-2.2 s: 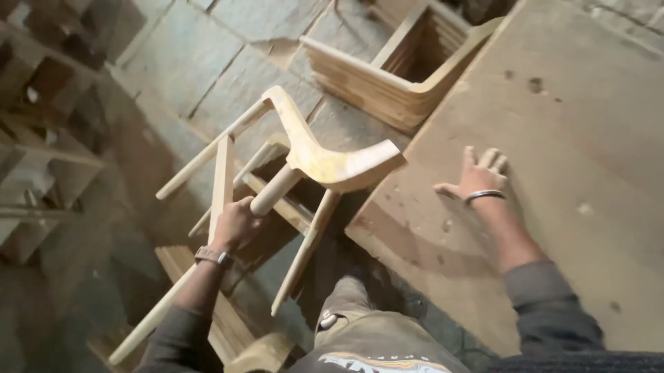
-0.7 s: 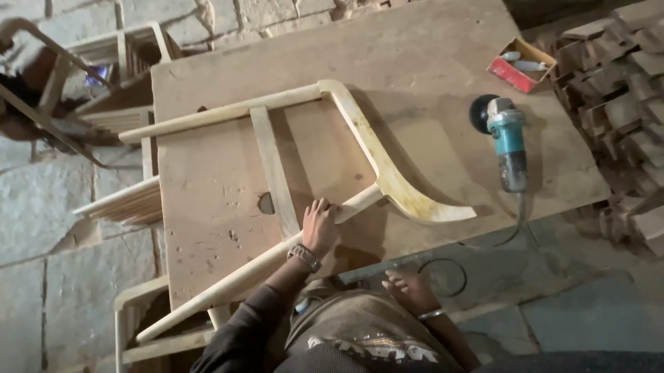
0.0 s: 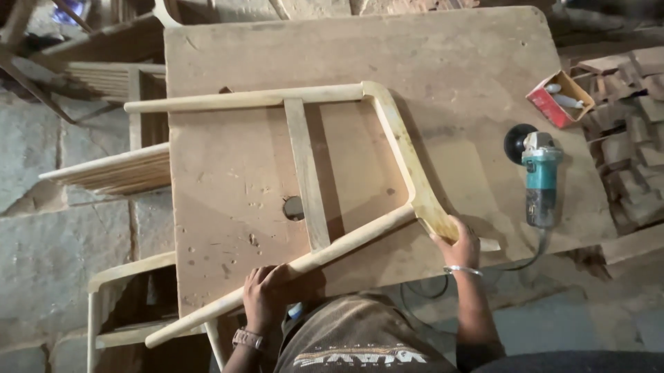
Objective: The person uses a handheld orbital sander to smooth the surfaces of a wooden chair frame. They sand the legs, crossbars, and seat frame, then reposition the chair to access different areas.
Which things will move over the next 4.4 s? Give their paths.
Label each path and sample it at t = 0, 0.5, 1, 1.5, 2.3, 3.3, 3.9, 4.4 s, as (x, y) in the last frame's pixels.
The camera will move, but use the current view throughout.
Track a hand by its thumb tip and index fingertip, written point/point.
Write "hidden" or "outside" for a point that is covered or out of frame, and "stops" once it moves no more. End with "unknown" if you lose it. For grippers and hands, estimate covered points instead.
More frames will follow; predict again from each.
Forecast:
wooden chair side frame: (307, 174) (336, 164) (341, 159) (339, 157) (345, 162) (345, 178) (340, 179) (337, 180)
teal handheld sander: (537, 174) (537, 174) (537, 174) (537, 167) (576, 211) hidden (355, 222) (353, 235)
left hand: (286, 281)/(285, 265) (309, 267)/(311, 254) (331, 258)/(327, 244) (337, 254)/(325, 241) (343, 254)/(326, 243) (335, 272)/(312, 261) (338, 273)/(302, 265) (341, 272)/(302, 264)
right hand: (432, 236)/(450, 216) (453, 233)/(470, 216) (507, 193)/(523, 182) (519, 176)/(567, 149) (565, 205)/(599, 198) unknown

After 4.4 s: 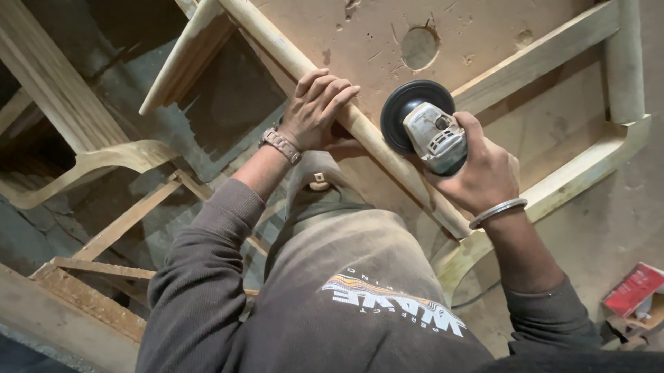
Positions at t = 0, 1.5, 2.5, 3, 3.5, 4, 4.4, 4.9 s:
wooden chair side frame: (508, 75) (506, 80) (508, 79) (484, 93) (513, 78) (499, 86) (520, 71) (509, 81)
teal handheld sander: (434, 138) (460, 150) (456, 130) (534, 111) (485, 132) (554, 104) (520, 105) (617, 186)
left hand: (364, 142)/(356, 86) (366, 142)/(357, 87) (364, 143)/(358, 88) (363, 136)/(357, 85) (358, 135)/(359, 98) (362, 135)/(358, 99) (358, 135)/(357, 100) (362, 144)/(361, 107)
right hand: (421, 163)/(453, 115) (448, 178)/(486, 132) (440, 158)/(480, 113) (506, 142)/(569, 100) (473, 167)/(514, 120) (525, 139)/(592, 97) (502, 143)/(553, 94) (576, 206)/(658, 184)

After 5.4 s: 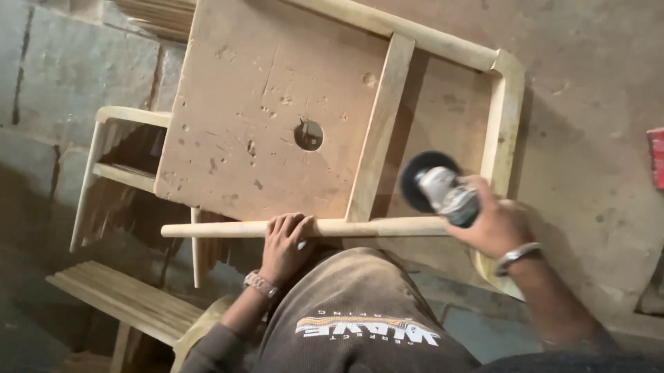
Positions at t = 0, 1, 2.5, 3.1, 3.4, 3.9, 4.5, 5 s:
wooden chair side frame: (380, 128) (381, 131) (375, 164) (377, 175) (376, 181) (371, 187) stops
teal handheld sander: (446, 195) (411, 81) (402, 79) (402, 57) (399, 50) (405, 54) (407, 78) (399, 61)
left hand: (313, 240)/(307, 218) (267, 233)/(266, 211) (259, 242)/(257, 220) (252, 255)/(254, 235) (247, 252)/(255, 239) (245, 257)/(252, 247) stops
right hand: (448, 224)/(469, 180) (407, 115)/(434, 70) (403, 105)/(423, 60) (404, 84)/(422, 38) (401, 76)/(418, 32) (407, 80)/(424, 34) (408, 101)/(429, 58) (404, 87)/(420, 41)

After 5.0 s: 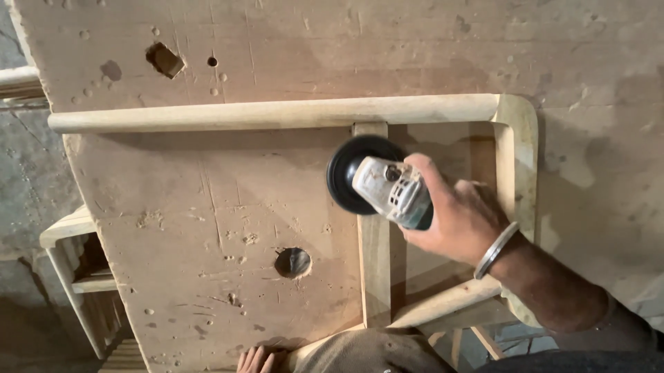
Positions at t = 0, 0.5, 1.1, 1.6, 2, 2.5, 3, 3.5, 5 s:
wooden chair side frame: (373, 226) (374, 231) (417, 253) (474, 318) (485, 339) (474, 335) (479, 325) (492, 306) (492, 281)
teal handheld sander: (389, 190) (409, 214) (492, 331) outside (569, 360) (550, 297) (556, 348) (539, 315) (551, 314)
left hand: (277, 363)/(281, 348) (279, 362)/(279, 343) (281, 345)/(274, 335) (365, 334)/(383, 311) (376, 339)/(387, 322) (371, 334)/(384, 318) (373, 332)/(383, 316) (374, 324)/(383, 311) (372, 316)/(380, 306)
right hand: (406, 223)/(409, 156) (422, 249)/(431, 186) (468, 364)/(510, 323) outside outside/(601, 356) (536, 326)/(581, 288) (539, 369)/(585, 342) (527, 342)/(575, 312) (534, 337)/(586, 313)

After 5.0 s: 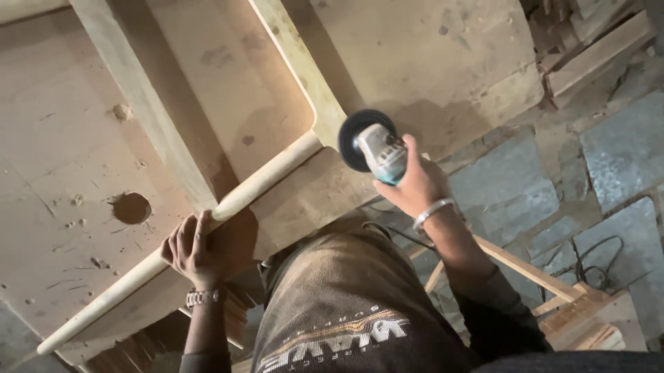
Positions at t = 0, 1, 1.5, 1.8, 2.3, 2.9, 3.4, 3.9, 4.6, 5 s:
wooden chair side frame: (143, 102) (161, 93) (163, 96) (164, 96) (90, 123) (33, 213) (48, 173) (48, 173) (202, 204) (61, 191)
teal handheld sander: (380, 152) (479, 194) (393, 190) (469, 196) (486, 186) (297, 170) (234, 213) (224, 247) (246, 209) (245, 218)
left hand: (209, 226)/(205, 211) (210, 224)/(207, 211) (212, 225)/(206, 213) (241, 213)/(225, 205) (229, 196)/(207, 177) (122, 239)/(119, 214) (222, 335)/(209, 338) (258, 309)/(264, 299) (267, 305)/(264, 295) (255, 332)/(250, 320)
right hand: (379, 182)/(408, 134) (459, 217)/(499, 185) (401, 217)/(423, 170) (458, 222)/(496, 187) (466, 206)/(515, 168) (316, 194)/(295, 142) (264, 228)/(219, 194) (256, 253)/(208, 230) (276, 224)/(237, 186) (279, 227)/(234, 196)

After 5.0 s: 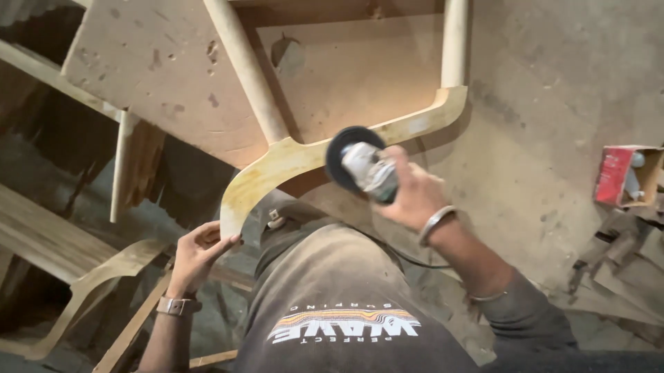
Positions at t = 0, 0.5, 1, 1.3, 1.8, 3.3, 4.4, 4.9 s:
wooden chair side frame: (332, 3) outside (363, 137) (350, 144) outside outside (379, 136) (377, 131)
teal handheld sander: (367, 170) (484, 141) (349, 161) (305, 173) (399, 158) (471, 133) (297, 179) (325, 188)
left hand: (234, 239)/(234, 225) (235, 237)/(234, 223) (232, 237)/(233, 225) (231, 238)/(234, 226) (239, 228)/(239, 229) (234, 228)/(232, 229) (240, 268)/(247, 249) (221, 246)/(226, 236)
right hand: (376, 203)/(387, 151) (460, 164)/(505, 127) (350, 191)/(367, 140) (326, 206)/(324, 150) (393, 188)/(420, 143) (453, 163)/(497, 128) (315, 208)/(312, 157) (349, 218)/(343, 169)

